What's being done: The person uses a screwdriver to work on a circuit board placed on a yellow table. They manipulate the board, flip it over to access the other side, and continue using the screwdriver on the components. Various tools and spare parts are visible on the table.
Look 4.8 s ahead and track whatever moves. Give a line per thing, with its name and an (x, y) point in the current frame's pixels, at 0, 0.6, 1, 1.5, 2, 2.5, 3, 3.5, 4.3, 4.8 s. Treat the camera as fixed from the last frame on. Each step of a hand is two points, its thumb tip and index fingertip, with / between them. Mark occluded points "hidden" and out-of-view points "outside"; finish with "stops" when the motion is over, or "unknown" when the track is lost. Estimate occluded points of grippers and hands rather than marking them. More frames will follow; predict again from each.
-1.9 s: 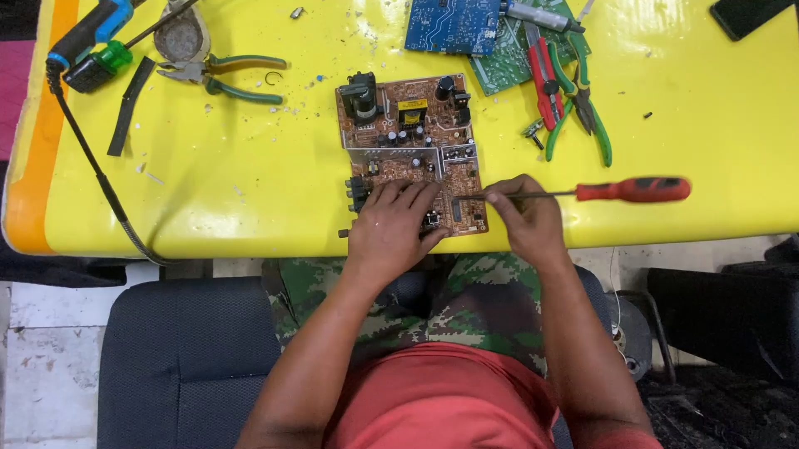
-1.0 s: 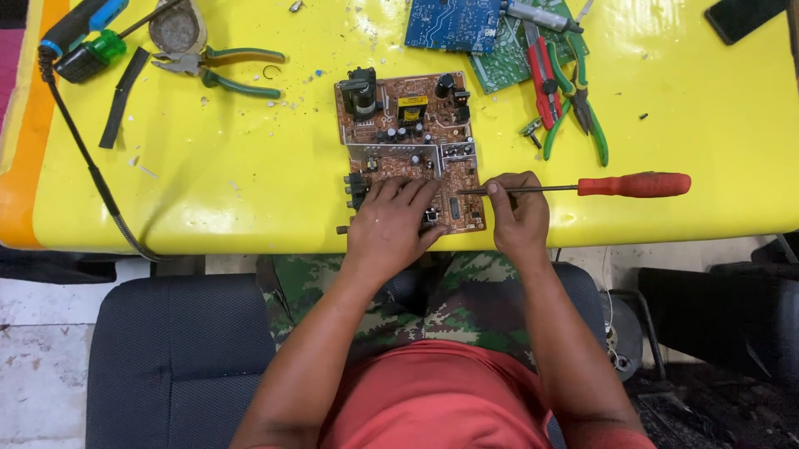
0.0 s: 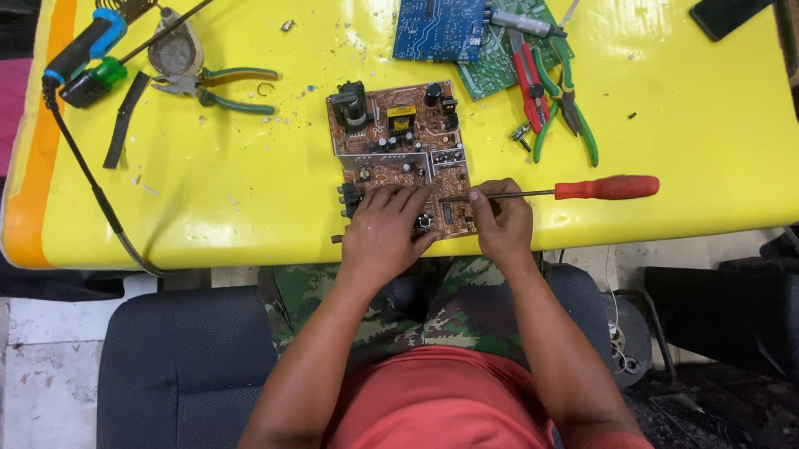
left hand: (437, 233)/(428, 189) (431, 236)/(425, 189) (430, 202)/(422, 156) stops

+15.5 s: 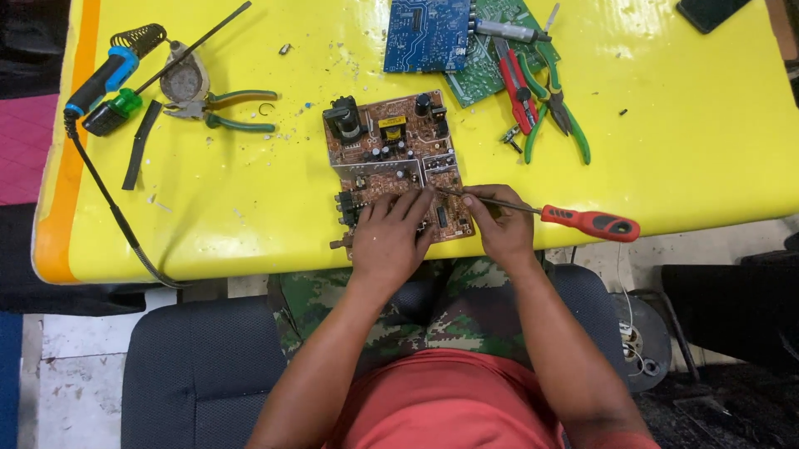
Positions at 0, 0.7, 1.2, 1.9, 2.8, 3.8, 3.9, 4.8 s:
red-handled screwdriver: (548, 215) (527, 227) (491, 252) (483, 250) (493, 244) (433, 158) (445, 157) (446, 156)
left hand: (433, 227)/(431, 190) (375, 229)/(399, 187) (396, 221)/(380, 191) (389, 212)/(384, 196) (389, 207)/(393, 190) (390, 203)/(393, 195) stops
right hand: (467, 199)/(467, 191) (441, 211)/(440, 207) (415, 226)/(411, 219) (413, 221)/(408, 213) (419, 218)/(413, 213) (411, 190)/(408, 184) (413, 185)/(409, 177) (414, 183)/(406, 176)

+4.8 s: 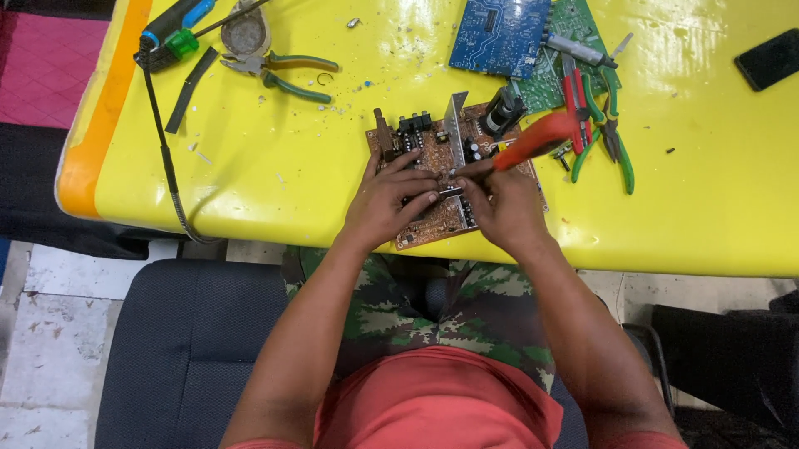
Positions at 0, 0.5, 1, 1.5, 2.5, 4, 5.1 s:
red-handled screwdriver: (503, 160) (506, 167) (530, 164) (523, 261) (516, 272) (502, 281) (509, 283)
right hand: (465, 180)/(459, 171) (470, 184)/(466, 178) (467, 180)/(462, 172) (462, 221)/(457, 214) (459, 233)/(450, 226) (456, 238)/(443, 229) (457, 239)/(445, 229)

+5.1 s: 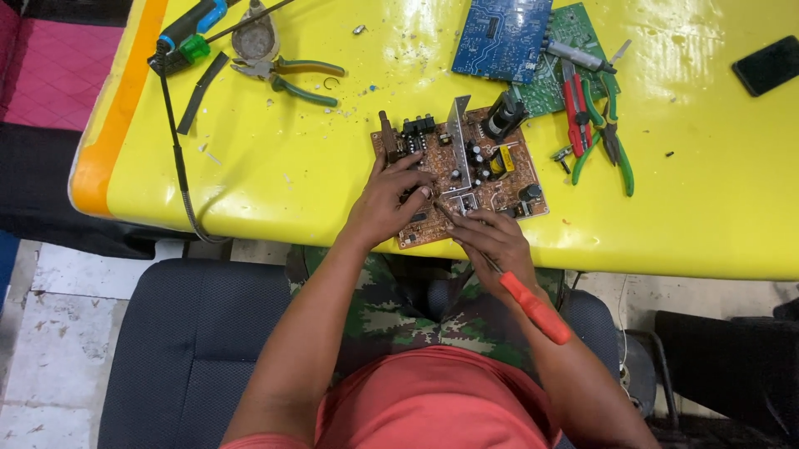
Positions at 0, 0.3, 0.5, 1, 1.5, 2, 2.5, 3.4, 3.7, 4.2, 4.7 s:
red-handled screwdriver: (509, 282) (496, 283) (500, 290) (494, 288) (502, 290) (505, 293) (490, 285) (493, 285) (493, 287) (486, 292) (484, 290)

